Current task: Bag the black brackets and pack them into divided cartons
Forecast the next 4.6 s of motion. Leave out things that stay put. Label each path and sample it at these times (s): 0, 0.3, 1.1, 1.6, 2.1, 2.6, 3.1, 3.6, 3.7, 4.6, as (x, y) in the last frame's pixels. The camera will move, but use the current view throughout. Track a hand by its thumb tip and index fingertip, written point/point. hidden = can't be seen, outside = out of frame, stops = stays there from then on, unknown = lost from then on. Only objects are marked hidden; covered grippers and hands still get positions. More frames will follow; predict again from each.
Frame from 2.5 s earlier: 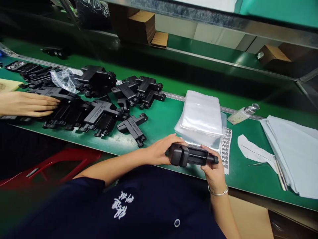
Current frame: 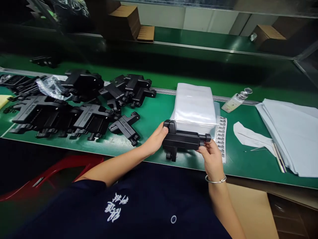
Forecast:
black plastic bracket: (182, 140) (182, 137) (167, 127) (186, 139) (193, 151) (188, 147) (174, 142) (166, 144) (166, 137) (167, 136)
left hand: (165, 126)/(173, 124) (164, 125)/(172, 122) (149, 115)/(157, 119) (172, 128)/(177, 118) (188, 133)/(190, 127) (171, 152)/(174, 123) (160, 129)/(167, 137) (165, 129)/(170, 134) (162, 128)/(163, 121) (213, 155)/(217, 152)
right hand: (200, 145)/(200, 142) (200, 141)/(198, 140) (182, 149)/(178, 139) (200, 142)/(198, 134) (200, 145)/(189, 141) (207, 157)/(203, 139) (183, 147)/(186, 145) (183, 154)/(186, 139) (223, 147)/(222, 144) (223, 155)/(221, 160)

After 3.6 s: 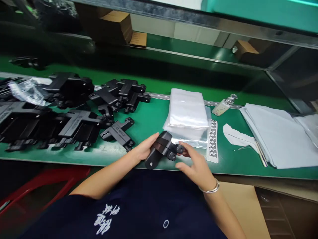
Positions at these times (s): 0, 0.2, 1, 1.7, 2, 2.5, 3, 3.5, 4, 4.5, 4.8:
black plastic bracket: (163, 149) (162, 142) (163, 141) (163, 141) (163, 141) (168, 149) (168, 150) (168, 150) (168, 150) (172, 152) (175, 151)
small barcode sticker: hidden hidden (212, 157) (218, 158) (213, 152) (170, 150) (169, 153) (169, 153) (168, 153) (171, 153) (178, 155)
left hand: (161, 134)/(166, 138) (158, 133)/(158, 127) (207, 156)/(210, 153) (212, 157)/(212, 153) (190, 155)/(196, 147) (159, 147)/(163, 137) (160, 148)/(164, 138) (160, 149)/(164, 138) (161, 153)/(166, 144) (163, 163)/(171, 158) (170, 163)/(177, 155)
right hand: (181, 158)/(183, 143) (215, 149)/(214, 146) (216, 156)/(214, 160) (220, 163)/(218, 163) (217, 161)/(214, 156) (176, 146)/(175, 150) (174, 149)/(175, 154) (174, 149)/(174, 154) (173, 150)/(174, 155) (181, 156)/(180, 144) (180, 157)/(180, 144)

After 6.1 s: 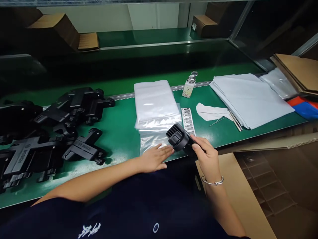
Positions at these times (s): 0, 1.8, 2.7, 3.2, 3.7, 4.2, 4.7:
black plastic bracket: (182, 139) (163, 171) (156, 142) (147, 166) (152, 164) (312, 199) (259, 163)
clear plastic bag: (157, 138) (160, 136) (160, 144) (156, 170) (153, 167) (310, 196) (259, 163)
small barcode sticker: hidden (168, 163) (159, 143) hidden hidden hidden hidden
left hand: (167, 168)/(174, 152) (152, 142)/(156, 142) (192, 172)/(204, 172) (144, 166)/(152, 155) (149, 165)/(147, 132) (167, 154)/(175, 143) (165, 154)/(173, 143)
right hand: (194, 144)/(191, 136) (173, 166)/(169, 159) (164, 148)/(161, 141) (152, 166)/(143, 160) (139, 163)/(144, 147) outside (274, 156)/(275, 158)

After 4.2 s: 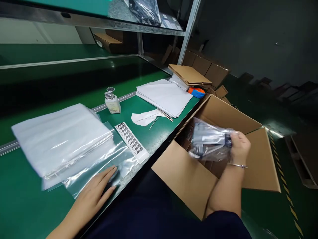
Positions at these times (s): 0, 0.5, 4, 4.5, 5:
black plastic bracket: (210, 141) (193, 136) hidden hidden (165, 156)
clear plastic bag: (209, 141) (193, 135) hidden hidden (165, 156)
clear plastic bag: (102, 166) (103, 169) (96, 172) stops
left hand: (113, 184)/(117, 166) (114, 185)/(117, 167) outside outside outside/(62, 205)
right hand: (229, 131)/(225, 132) (197, 126)/(198, 126) unknown

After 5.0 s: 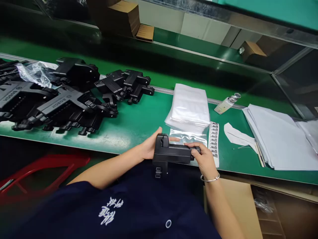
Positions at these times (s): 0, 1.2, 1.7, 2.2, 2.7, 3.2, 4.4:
black plastic bracket: (172, 153) (180, 152) (172, 148) (170, 149) (177, 140) (170, 133) (180, 145)
left hand: (165, 128)/(179, 143) (171, 165)/(172, 136) (158, 144)/(162, 131) (163, 164)/(164, 139) (163, 127)/(168, 127) (157, 120)/(163, 126) (161, 153)/(169, 126)
right hand: (190, 150)/(188, 147) (191, 157)/(192, 144) (187, 157)/(187, 144) (189, 141)/(183, 143) (193, 145)/(193, 144) (185, 151)/(184, 141) (190, 150)/(192, 135)

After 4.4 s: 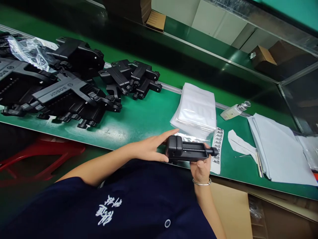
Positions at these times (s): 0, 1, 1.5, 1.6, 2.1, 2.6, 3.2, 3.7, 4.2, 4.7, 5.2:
black plastic bracket: (188, 151) (168, 146) (157, 131) (155, 128) (164, 132) (164, 132) (164, 132) (167, 139) (165, 138) stops
barcode label sheet: (217, 150) (217, 150) (217, 150) (215, 149) (221, 161) (218, 157) (220, 150) (217, 152) stops
small barcode sticker: hidden hidden hidden hidden (221, 173) (219, 171) (232, 154) (168, 140) stops
left hand: (170, 160)/(179, 130) (170, 134)/(171, 142) unknown
right hand: (198, 158)/(200, 141) (175, 156)/(182, 148) (223, 158)/(223, 160) (219, 162)/(223, 166) (225, 179)/(225, 173) (223, 178)/(221, 175) (223, 165)/(228, 157) (175, 137)/(175, 142) (171, 136)/(172, 141) stops

